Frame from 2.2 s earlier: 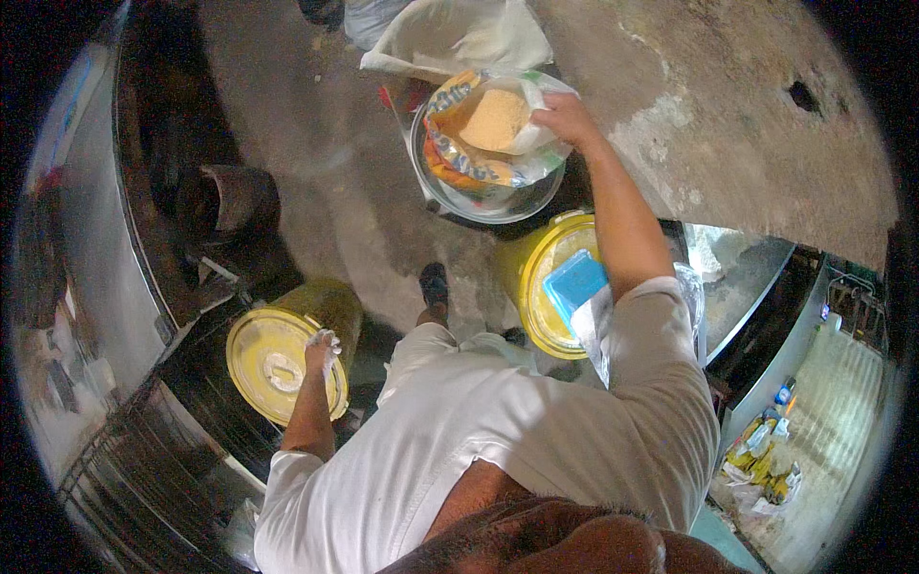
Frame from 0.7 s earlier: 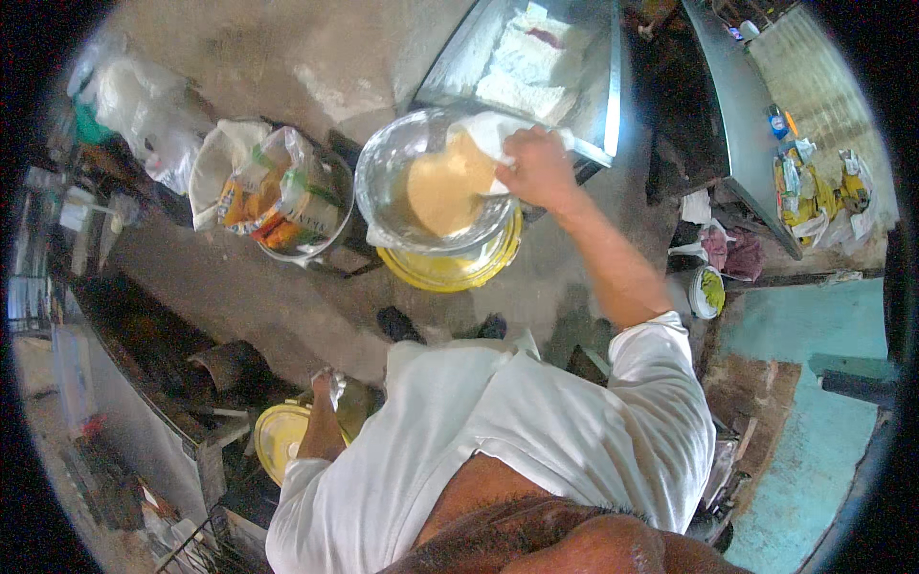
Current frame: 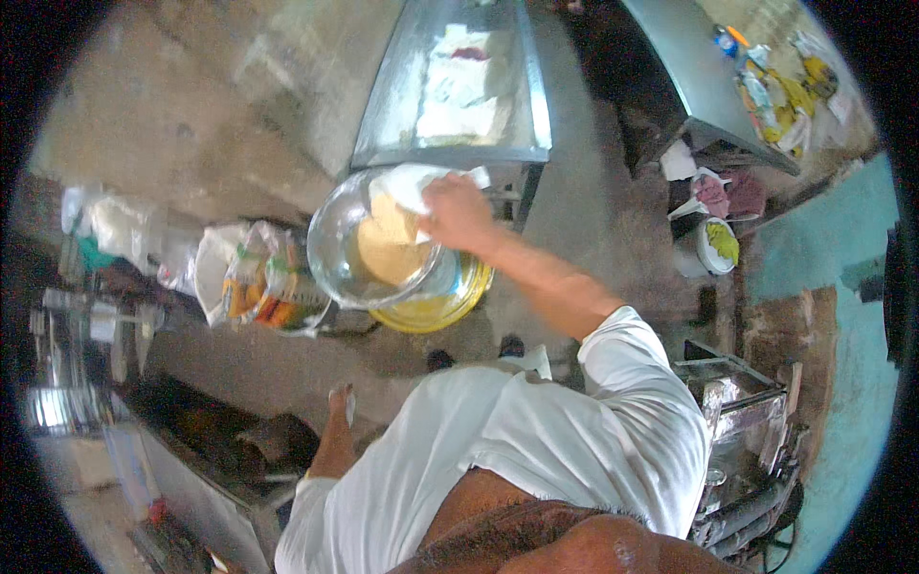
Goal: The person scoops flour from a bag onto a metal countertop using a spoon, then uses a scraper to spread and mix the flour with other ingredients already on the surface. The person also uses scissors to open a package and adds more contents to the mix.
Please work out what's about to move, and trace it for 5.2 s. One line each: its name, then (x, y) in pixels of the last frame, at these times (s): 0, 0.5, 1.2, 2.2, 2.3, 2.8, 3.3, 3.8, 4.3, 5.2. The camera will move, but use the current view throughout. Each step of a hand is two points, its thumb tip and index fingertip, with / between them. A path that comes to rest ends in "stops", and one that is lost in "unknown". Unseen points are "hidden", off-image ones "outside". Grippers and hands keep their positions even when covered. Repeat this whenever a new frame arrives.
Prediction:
white plastic scoop: (412, 194) (505, 221) (553, 302) (553, 301) (553, 304) (553, 301) (551, 300) (543, 294) (545, 280) (543, 293)
left hand: (353, 381)/(349, 382) (347, 379)/(345, 376) (307, 338)/(322, 346) (321, 329)/(324, 333) (316, 331)/(318, 336) (313, 337)/(326, 348) (342, 408)/(343, 423) (344, 408)/(346, 419) (352, 430)/(351, 439) (320, 331)/(342, 334)
right hand: (423, 217)/(432, 204) (541, 238)/(537, 229) (568, 319)/(571, 315) (569, 317)/(571, 315) (570, 319)/(571, 318) (570, 316)/(571, 314) (567, 317)/(569, 314) (561, 312)/(563, 304) (562, 298)/(564, 289) (560, 306)/(562, 303)

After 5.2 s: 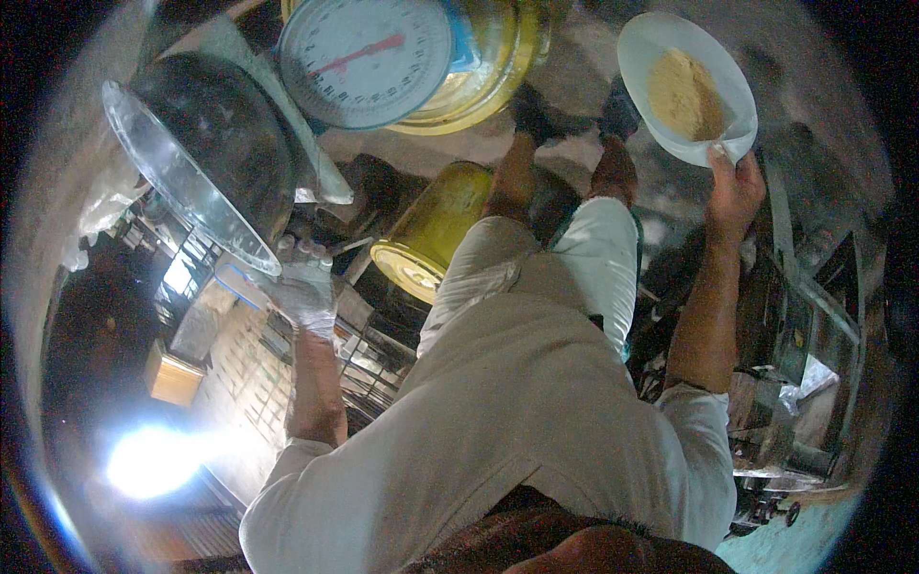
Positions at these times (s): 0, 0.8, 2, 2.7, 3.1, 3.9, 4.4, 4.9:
white plastic scoop: (686, 89) (690, 86) (686, 55) (121, 249) (159, 211) hidden hidden hidden
metal mixing bowl: (201, 158) (201, 158) (201, 158) (201, 158) (201, 158) (201, 158) (186, 81) hidden
left hand: (253, 267)/(284, 238) (263, 240)/(264, 218) (326, 246)/(347, 241) (377, 208)/(385, 202) (385, 227)/(390, 224) (330, 140)/(354, 117) (277, 121)/(299, 95) unknown
right hand: (714, 143)/(721, 128) (717, 140)/(725, 125) (733, 135)/(743, 107) (102, 319)/(88, 273) (146, 220)/(144, 191) unknown

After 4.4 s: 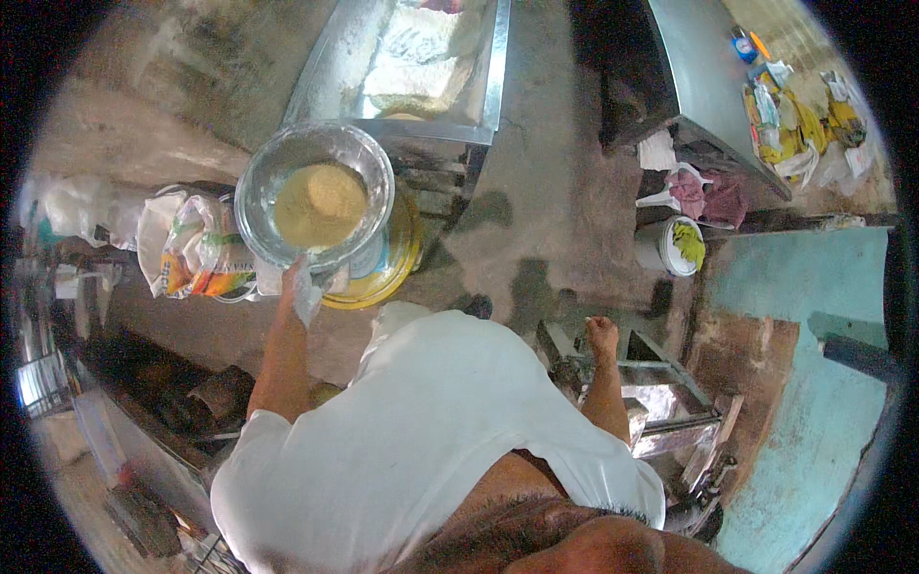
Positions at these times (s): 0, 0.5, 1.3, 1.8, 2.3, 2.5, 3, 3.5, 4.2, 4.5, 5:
metal mixing bowl: (314, 197) (371, 63) (394, 12) outside outside outside outside (370, 23) (310, 203) (294, 221) (288, 219)
left hand: (305, 252)/(316, 248) (369, 121)/(371, 123) (390, 48)/(383, 67) (394, 3)/(382, 19) outside outside outside (389, 56)/(389, 62) (328, 219)/(321, 223) (328, 236)/(321, 238) (426, 282)/(416, 284)
right hand: (589, 316)/(593, 318) (626, 252)/(629, 259) (622, 133)/(621, 140) (641, 94)/(643, 100) (642, 89)/(642, 94) (639, 82)/(641, 85) (625, 62)/(625, 64) (611, 69)/(612, 72) (603, 107)/(607, 108) (602, 119)/(605, 118) (564, 106)/(566, 101)

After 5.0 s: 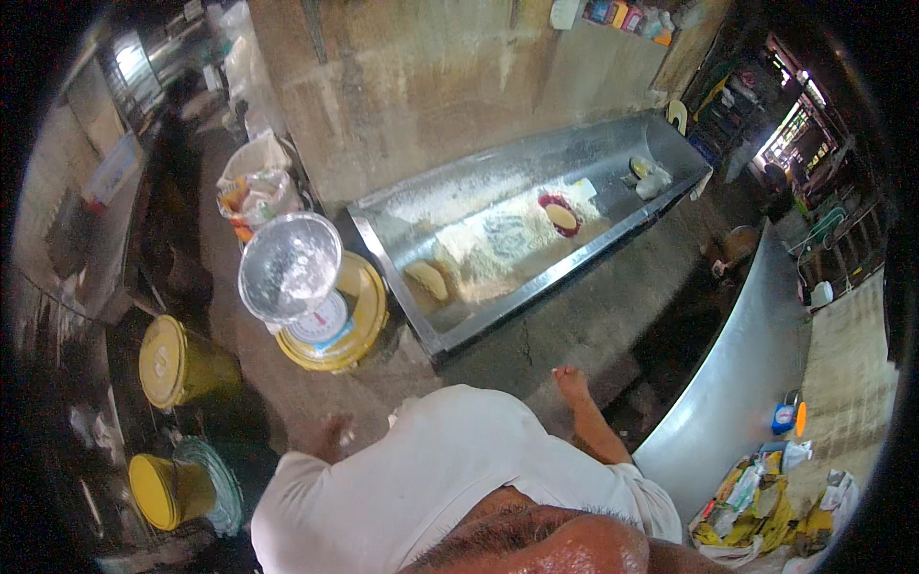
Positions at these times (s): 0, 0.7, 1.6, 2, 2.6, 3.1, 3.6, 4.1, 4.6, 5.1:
white baking powder packet: hidden hidden hidden hidden (729, 503) (732, 501) (738, 497) (763, 492) (690, 416) (693, 459)
left hand: (325, 390)/(322, 385) (324, 347)/(319, 339) (500, 323)/(500, 315) (544, 304)/(543, 297) (559, 298)/(560, 294) (576, 300)/(575, 296) (572, 303)/(570, 299) (581, 306)/(580, 301) (707, 402)/(718, 394) (710, 429)/(711, 425)
right hand: (550, 379)/(557, 376) (523, 372)/(528, 373) (710, 507)/(708, 509) (721, 522)/(721, 525) (716, 514)/(720, 514) (724, 512)/(725, 511) (734, 505)/(736, 508) (758, 506)/(765, 505) (701, 423)/(703, 419) (700, 467)/(697, 466)

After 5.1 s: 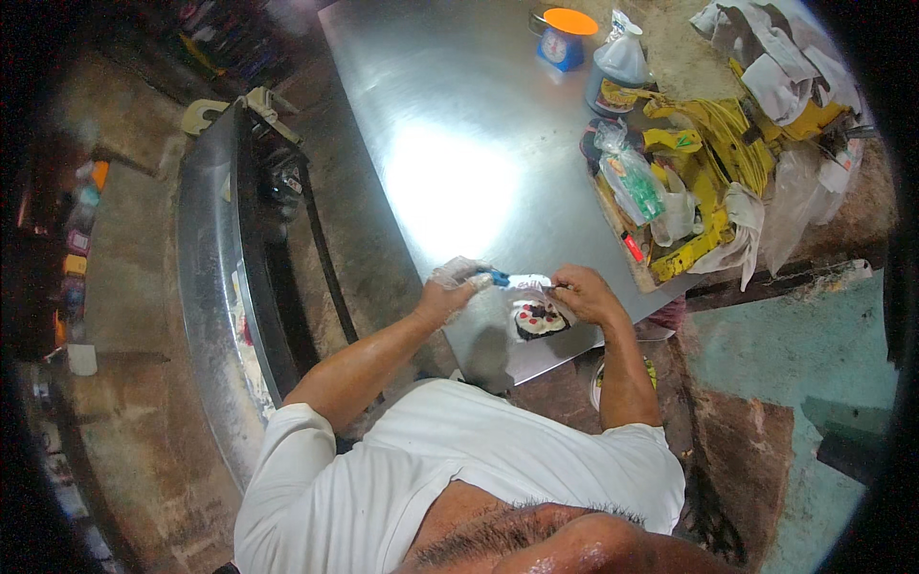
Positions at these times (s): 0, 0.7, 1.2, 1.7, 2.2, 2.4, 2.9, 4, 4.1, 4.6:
white baking powder packet: (533, 306) (467, 269) (383, 338) (315, 398) (273, 503) (274, 510) (266, 527) (275, 537) (274, 540) (269, 570)
left hand: (489, 283)/(489, 268) (438, 265)/(428, 229) (367, 346)/(371, 331) (311, 417)/(300, 401) (272, 518)/(266, 516) (273, 527)/(271, 525) (290, 549)/(280, 553) (277, 549)/(278, 550) (282, 553)/(282, 554) (306, 564)/(300, 550)
right hand: (556, 292)/(555, 287) (500, 263)/(488, 257) (395, 306)/(383, 308) (307, 384)/(302, 383) (265, 498)/(264, 496) (270, 501)/(267, 500) (238, 519)/(243, 517) (265, 527)/(258, 517) (254, 526)/(253, 521) (244, 566)/(245, 568)

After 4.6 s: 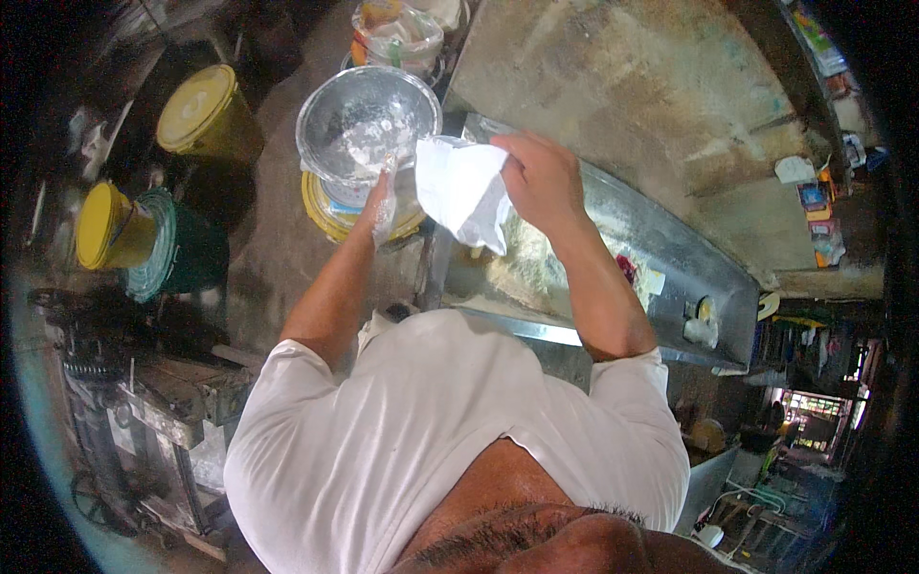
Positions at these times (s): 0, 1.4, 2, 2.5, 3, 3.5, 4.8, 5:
white baking powder packet: (464, 191) (359, 158) (343, 170) (341, 165) (342, 169) (349, 156) (356, 116) (377, 108)
left hand: (390, 163)/(412, 165) (321, 150)/(356, 128) (315, 172)/(344, 145) (307, 172)/(340, 143) (306, 177)/(341, 137) (313, 163)/(348, 136) (319, 126)/(353, 108) (335, 116)/(369, 101)

